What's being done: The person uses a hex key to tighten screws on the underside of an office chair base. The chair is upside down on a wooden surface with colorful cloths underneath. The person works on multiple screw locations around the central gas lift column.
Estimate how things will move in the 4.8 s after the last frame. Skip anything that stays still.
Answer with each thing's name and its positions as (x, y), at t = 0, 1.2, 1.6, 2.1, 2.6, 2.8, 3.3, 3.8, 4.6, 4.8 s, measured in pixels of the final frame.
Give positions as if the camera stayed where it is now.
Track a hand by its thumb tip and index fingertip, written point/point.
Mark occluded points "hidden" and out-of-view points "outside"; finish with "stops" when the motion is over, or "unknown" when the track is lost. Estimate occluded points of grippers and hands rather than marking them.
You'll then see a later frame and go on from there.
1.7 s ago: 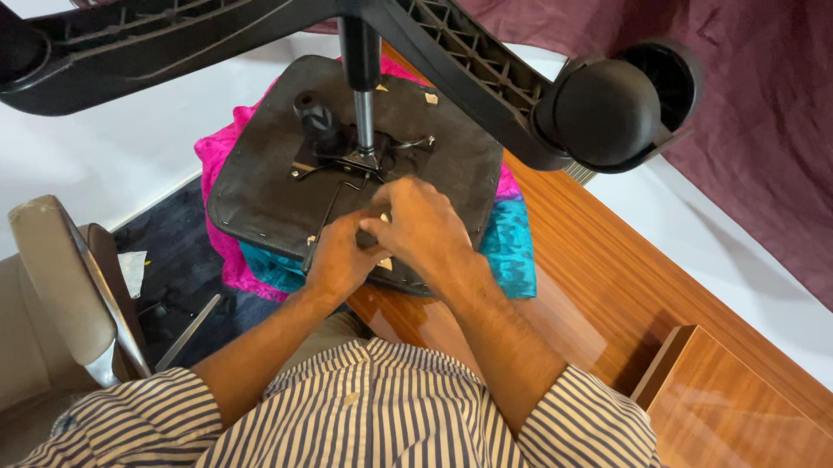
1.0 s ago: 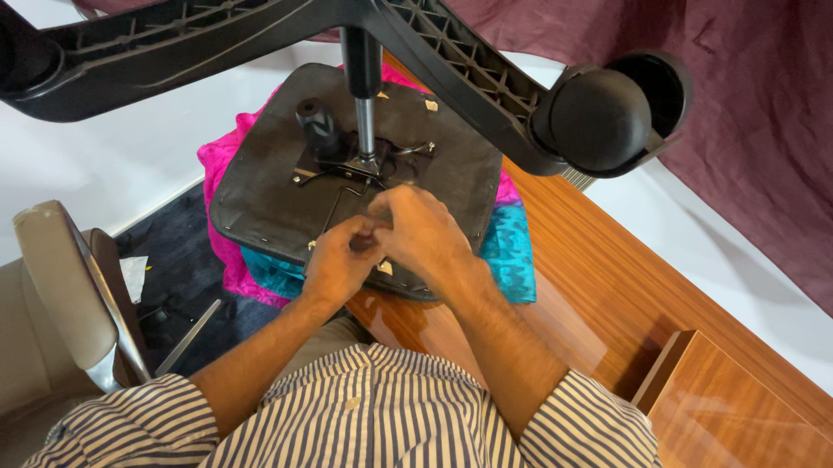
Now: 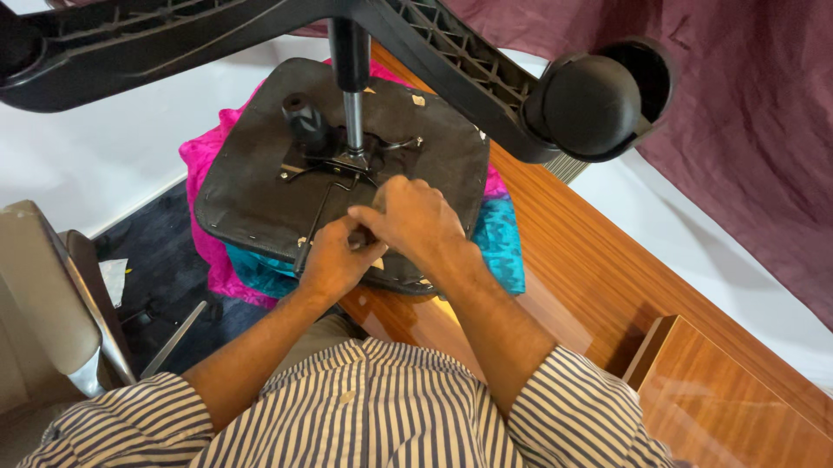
dark-handled screwdriver: (361, 234) (374, 233) (370, 230) (375, 223) (375, 226) (376, 223) (378, 226) (377, 224) (380, 225) (374, 230)
left hand: (385, 246)/(374, 233) (390, 249)/(387, 227) (387, 246)/(382, 230) (390, 241)/(378, 212) (392, 242)/(384, 208) (388, 243)/(378, 210) (393, 241)/(387, 197) (394, 250)/(378, 207) (387, 246)/(386, 223) (389, 248)/(376, 211)
right hand: (363, 217)/(385, 215) (371, 229)/(391, 220) (365, 221)/(391, 219) (368, 233)/(368, 202) (373, 231)/(360, 212) (368, 229)/(384, 213) (368, 236)/(356, 210) (373, 224)/(392, 212) (365, 235)/(366, 205) (371, 241)/(379, 221)

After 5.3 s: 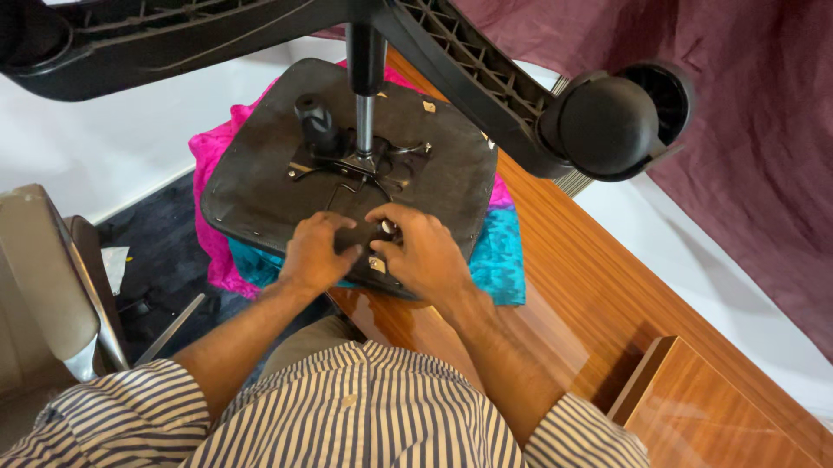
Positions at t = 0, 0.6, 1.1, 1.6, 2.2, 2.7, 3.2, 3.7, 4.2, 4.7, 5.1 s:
dark-handled screwdriver: (388, 230) (381, 219) (379, 217) (374, 234) (378, 234) (377, 233) (330, 208) (337, 198) (421, 206) (496, 213) (420, 210)
black wheeled office chair: (362, 156) (374, 157) (391, 175) (382, 167) (379, 164) (384, 167) (384, 167) (392, 166) (395, 167) (393, 163) (379, 170)
left hand: (354, 250)/(349, 225) (336, 251)/(335, 235) (384, 304)/(394, 253) (366, 300)/(365, 255) (367, 302)/(364, 254) (371, 303)/(375, 263) (385, 304)/(389, 272) (406, 302)/(418, 270) (393, 306)/(395, 272) (388, 308)/(391, 266) (385, 307)/(388, 265)
right hand: (375, 246)/(373, 218) (373, 229)/(377, 200) (368, 230)/(373, 194) (368, 243)/(368, 214) (368, 243)/(368, 216) (370, 242)/(368, 209) (325, 213)/(303, 154) (315, 227)/(279, 162) (424, 236)/(425, 182) (482, 225)/(525, 173) (404, 222)/(410, 181)

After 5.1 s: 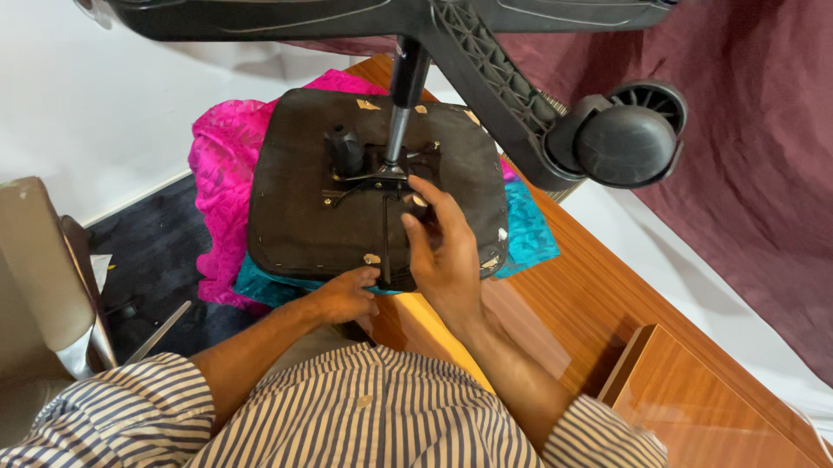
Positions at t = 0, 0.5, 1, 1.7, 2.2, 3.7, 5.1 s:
dark-handled screwdriver: (420, 208) (375, 232) (375, 236) (391, 232) (386, 233) (371, 238) (373, 231)
left hand: (376, 309)/(378, 269) (352, 297)/(344, 266) (364, 301)/(356, 263) (360, 304)/(363, 261) (358, 294)/(362, 258) (392, 249)/(392, 229) (394, 248)/(388, 225)
right hand: (405, 220)/(411, 180) (361, 241)/(368, 218) (365, 243)/(371, 223) (379, 239)/(387, 220) (374, 240)/(382, 221) (368, 235)/(351, 225) (376, 211)/(388, 218)

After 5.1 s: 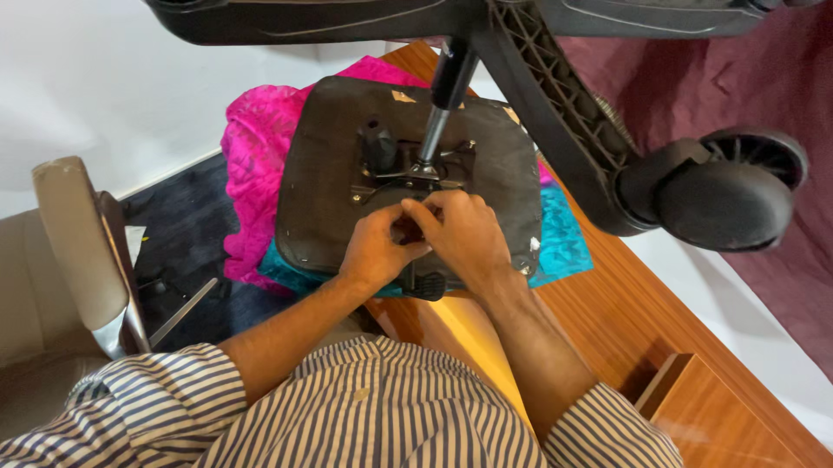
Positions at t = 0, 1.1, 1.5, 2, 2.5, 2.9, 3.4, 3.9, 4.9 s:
dark-handled screwdriver: (406, 229) (423, 235) (412, 236) (414, 244) (421, 245) (419, 246) (416, 242) (385, 250) (390, 227)
left hand: (426, 247)/(421, 222) (443, 250)/(440, 229) (423, 252)/(417, 237) (398, 277)/(396, 254) (395, 283)/(398, 254) (395, 283)/(396, 253) (394, 284)/(397, 252) (389, 282)/(388, 254) (399, 232)/(399, 214)
right hand: (413, 210)/(424, 217) (428, 216)/(429, 212) (410, 230)/(419, 215) (398, 244)/(407, 231) (405, 246)/(414, 238) (404, 246)/(412, 238) (402, 242)/(412, 234) (378, 244)/(378, 228) (392, 237)/(398, 222)

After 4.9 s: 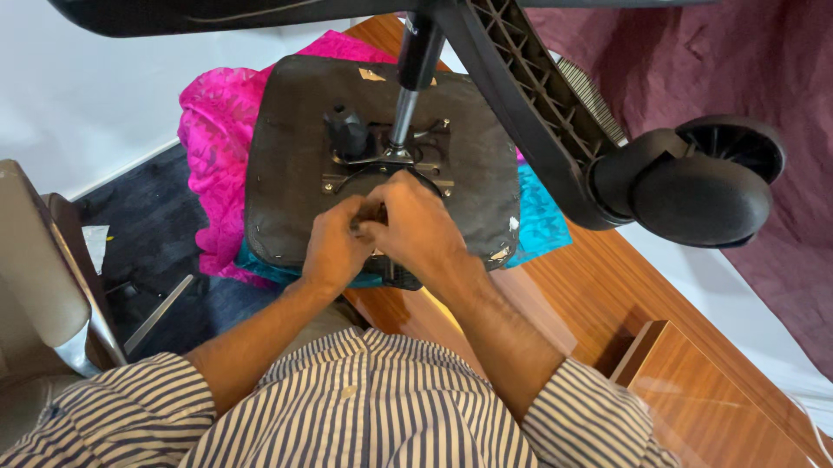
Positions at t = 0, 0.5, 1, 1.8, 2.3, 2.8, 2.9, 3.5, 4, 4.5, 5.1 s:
dark-handled screwdriver: (367, 220) (371, 219) (375, 221) (379, 224) (385, 228) (387, 220) (385, 221) (386, 217) (381, 228) stops
left hand: (378, 224)/(376, 205) (391, 233)/(378, 212) (395, 233)/(380, 220) (399, 233)/(389, 215) (403, 237)/(401, 224) (403, 233)/(397, 212) (401, 234)/(389, 221) (402, 232)/(398, 207) (404, 237)/(400, 210) (399, 233)/(394, 209) (402, 240)/(391, 212)
right hand: (369, 231)/(374, 215) (383, 220)/(379, 207) (368, 216)/(411, 218) (376, 207)/(395, 204) (387, 222)/(375, 213) (392, 217)/(391, 200) (385, 207)/(415, 203) (383, 216)/(374, 201) (378, 217)/(394, 207) (379, 208)/(411, 206) (378, 216)/(393, 209)

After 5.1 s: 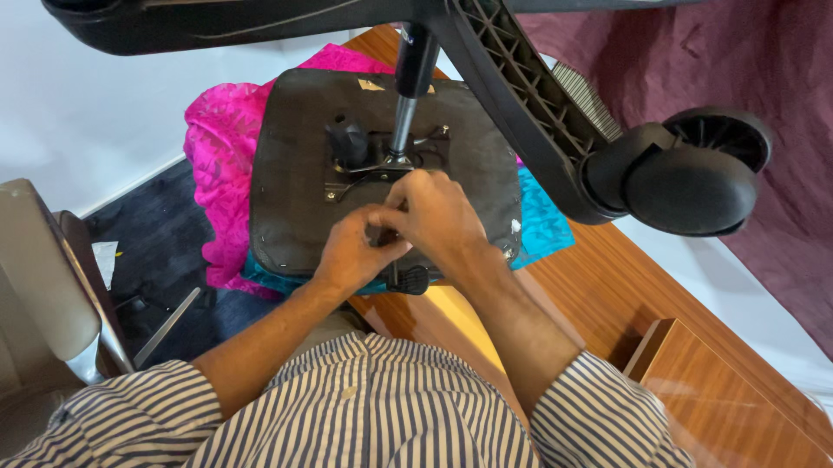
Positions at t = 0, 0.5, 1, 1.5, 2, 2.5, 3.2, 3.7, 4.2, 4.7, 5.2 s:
left hand: (405, 244)/(395, 218) (397, 242)/(385, 223) (403, 244)/(394, 228) (397, 238)/(385, 217) (395, 245)/(387, 212) (391, 237)/(388, 213) (390, 244)/(389, 215) (387, 233)/(382, 213) (395, 240)/(390, 210) (389, 233)/(382, 211) (393, 240)/(377, 220)
right hand: (382, 220)/(396, 214) (377, 222)/(409, 214) (381, 216)/(407, 210) (387, 223)/(401, 211) (382, 223)/(377, 217) (364, 243)/(368, 212) (376, 240)/(379, 224) (373, 221)/(384, 207) (385, 227)/(374, 207) (379, 227)/(383, 197) (381, 224)/(376, 213)

